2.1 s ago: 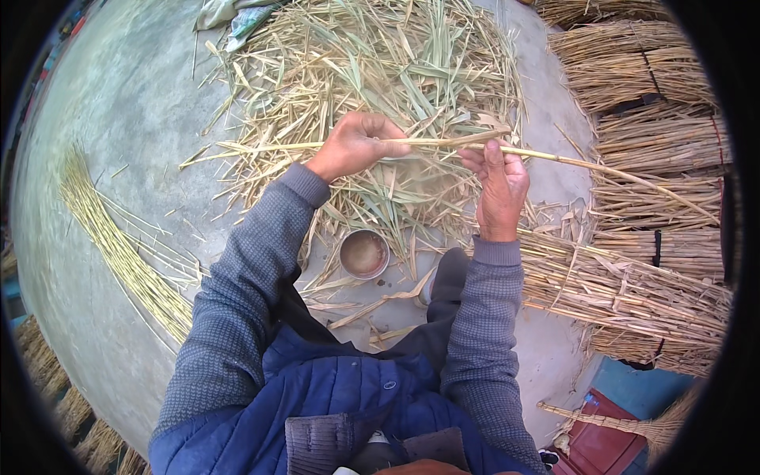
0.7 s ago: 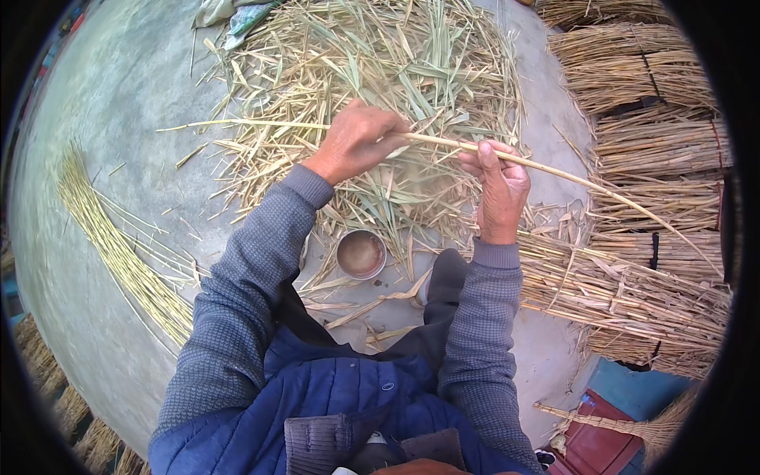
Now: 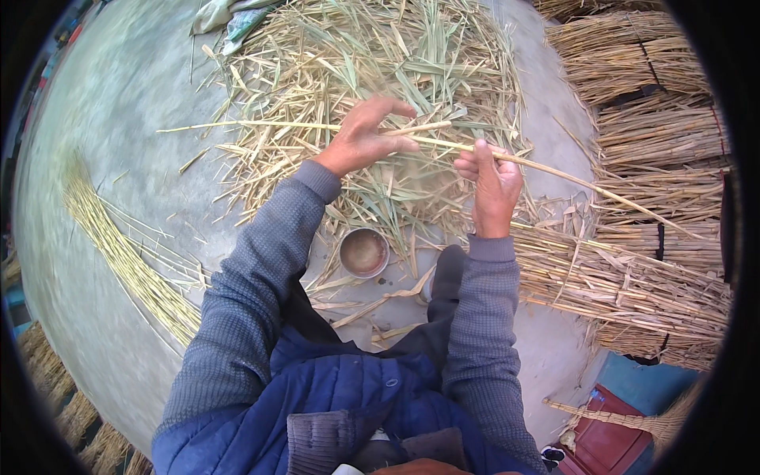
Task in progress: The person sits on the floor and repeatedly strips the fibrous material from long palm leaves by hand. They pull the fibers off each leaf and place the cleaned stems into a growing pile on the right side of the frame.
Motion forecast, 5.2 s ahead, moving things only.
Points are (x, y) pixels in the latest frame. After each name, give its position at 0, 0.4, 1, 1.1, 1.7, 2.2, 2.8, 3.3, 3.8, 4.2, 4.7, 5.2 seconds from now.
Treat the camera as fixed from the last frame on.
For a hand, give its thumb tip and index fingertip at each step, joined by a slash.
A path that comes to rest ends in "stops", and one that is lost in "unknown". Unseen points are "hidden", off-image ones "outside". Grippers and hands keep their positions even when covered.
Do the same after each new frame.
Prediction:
long reed stalk: (430, 140) (423, 134) (421, 137) (425, 137) (417, 128) (422, 136) (417, 136) (418, 131) (427, 139) (409, 130) (409, 138) (396, 136)
left hand: (416, 142)/(409, 120) (396, 138)/(390, 132) (407, 143)/(402, 130) (393, 139)/(386, 131) (302, 86)/(297, 89) (429, 148)/(424, 135) (342, 80)/(332, 68) (375, 124)/(371, 123) (407, 143)/(404, 128) (396, 140)/(390, 129) (403, 138)/(400, 134) (410, 136)/(405, 117)
right hand: (483, 141)/(476, 145) (498, 142)/(489, 150) (485, 143)/(483, 140) (482, 142)/(481, 138) (538, 150)/(530, 151) (473, 140)/(465, 137) (496, 148)/(493, 146) (498, 149)/(495, 143) (460, 145)/(458, 139) (485, 142)/(479, 138) (464, 147)/(460, 142) (461, 142)/(458, 141)

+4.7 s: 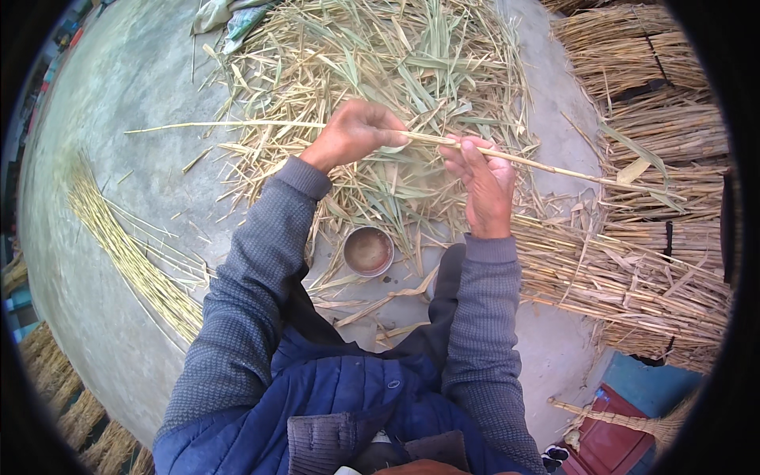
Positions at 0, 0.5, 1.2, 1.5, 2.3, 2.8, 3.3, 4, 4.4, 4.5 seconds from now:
long reed stalk: (410, 135) (397, 133) (386, 113) (384, 114) (377, 114) (389, 118) (392, 134) (386, 135) (386, 127) (382, 122)
left hand: (404, 135)/(400, 132) (411, 133)/(406, 114) (406, 115)/(401, 110) (344, 64)/(340, 62) (381, 120)/(376, 114) (360, 82)/(354, 80) (399, 141)/(388, 134) (410, 143)/(405, 133) (402, 132)/(394, 126) (398, 123)/(391, 119)
right hand: (468, 145)/(463, 139) (464, 139)/(461, 138) (478, 135)/(469, 133) (487, 136)/(476, 137) (489, 133)/(478, 134) (493, 135)/(485, 132) (474, 131)/(468, 127) (460, 132)/(452, 143) (455, 138)/(444, 141) (447, 141)/(438, 143)

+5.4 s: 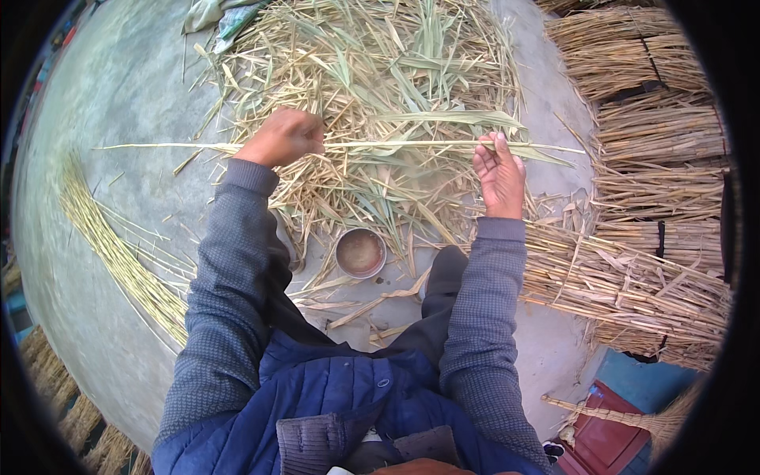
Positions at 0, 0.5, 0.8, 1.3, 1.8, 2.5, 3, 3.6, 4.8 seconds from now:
long reed stalk: (344, 145) (348, 133) (333, 100) (332, 132) (333, 116) (329, 106) (293, 165) (304, 157) (345, 149)
left hand: (321, 148)/(315, 140) (360, 137)/(353, 128) (344, 104)/(335, 102) (349, 136)/(342, 130) (386, 127)/(381, 114) (359, 115)/(349, 110) (388, 157)/(373, 152) (399, 142)/(394, 141) (409, 152)/(399, 146)
right hand: (500, 136)/(491, 136) (476, 141)/(476, 134) (454, 171)/(456, 161) (486, 136)/(477, 131) (470, 133)/(462, 135) (488, 138)/(481, 132) (480, 135)/(476, 132) (470, 137)/(467, 135) (472, 133)/(467, 145)

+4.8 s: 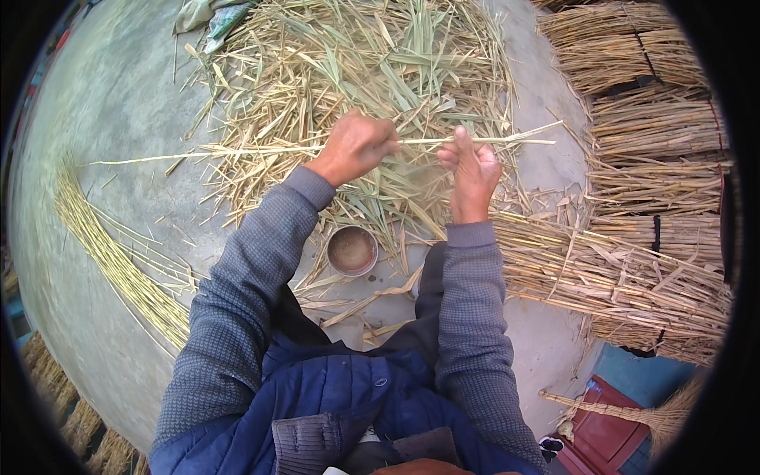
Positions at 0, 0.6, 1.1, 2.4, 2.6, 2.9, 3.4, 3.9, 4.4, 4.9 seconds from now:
long reed stalk: (332, 146) (324, 148) (204, 196) hidden hidden hidden hidden hidden hidden hidden
long reed stalk: hidden hidden hidden hidden hidden hidden hidden hidden (590, 197) (554, 145)
heap of dry leaves and husks: (360, 99) (360, 99) (360, 99) (347, 130) (348, 124) (348, 107) (336, 70) stops
left hand: (397, 148)/(387, 142) (397, 142)/(389, 140) (297, 178)/(287, 174) (288, 225)/(292, 216) (314, 185)/(319, 171) (310, 77)/(308, 71) (317, 204)/(323, 197) (344, 265)/(338, 267) (364, 190)/(364, 186) (373, 142)/(368, 113)
right hand: (461, 128)/(456, 140) (458, 134)/(449, 142) (451, 137)/(476, 133) (402, 195)/(403, 214) (397, 149)/(395, 162) (429, 52)/(419, 54) (440, 142)/(445, 138) (513, 226)/(514, 226) (566, 185)/(562, 186) (566, 133)/(552, 135)

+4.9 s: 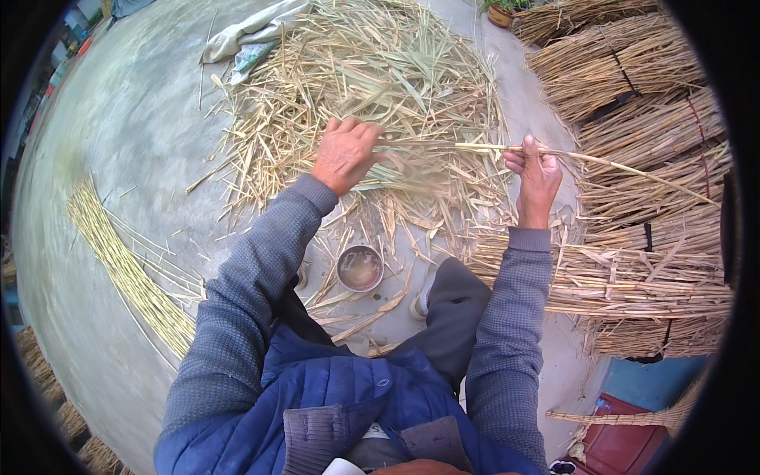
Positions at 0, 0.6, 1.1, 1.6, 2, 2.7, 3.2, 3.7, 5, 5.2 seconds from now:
long reed stalk: (522, 148) (470, 158) (457, 159) (456, 155) (441, 157) (440, 154) (438, 154) (433, 152) stops
left hand: (382, 157)/(379, 134) (319, 106)/(319, 110) (338, 133)/(335, 129) (354, 154)/(350, 145) (401, 163)/(397, 155) (372, 158)/(369, 151) (339, 122)/(332, 115) (335, 115)/(331, 113) (369, 145)/(365, 143) (341, 122)/(338, 123)
right hand: (531, 138)/(523, 144) (496, 147)/(488, 159) (454, 149)/(452, 153) (466, 147)/(462, 152) (441, 146)/(439, 158) (457, 145)/(452, 151) (455, 145)/(450, 151) (451, 147)/(446, 146) (439, 147)/(434, 152) (451, 146)/(444, 155)

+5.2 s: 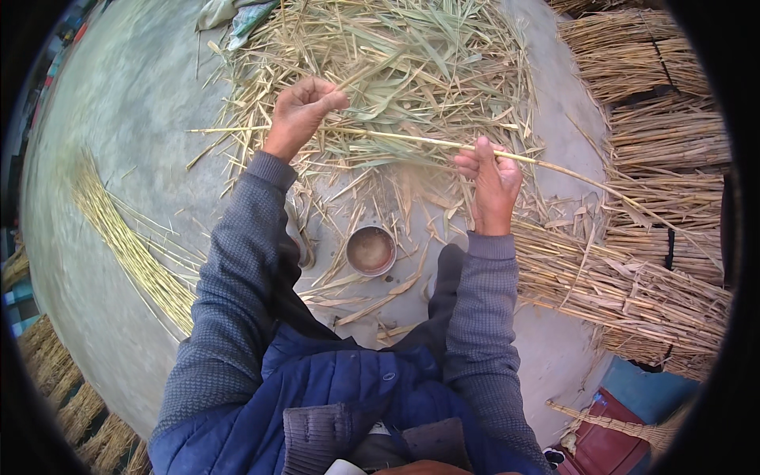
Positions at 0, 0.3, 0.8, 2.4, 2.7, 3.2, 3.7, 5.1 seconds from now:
long reed stalk: (457, 145) (452, 137) (447, 144) (427, 141) (434, 147) (399, 139) (431, 141) (433, 140)
left hand: (346, 98)/(342, 99) (381, 141)/(376, 123) (393, 141)/(383, 118) (388, 148)/(383, 139) (361, 104)/(357, 107) (414, 147)/(410, 141) (405, 145)/(400, 138) (383, 142)/(382, 137)
right hand: (483, 135)/(474, 143) (482, 129)/(469, 140) (452, 131)/(442, 139) (479, 145)/(472, 146) (486, 148)/(481, 148) (464, 138)/(461, 138) (450, 140)/(449, 137) (484, 144)/(479, 144)

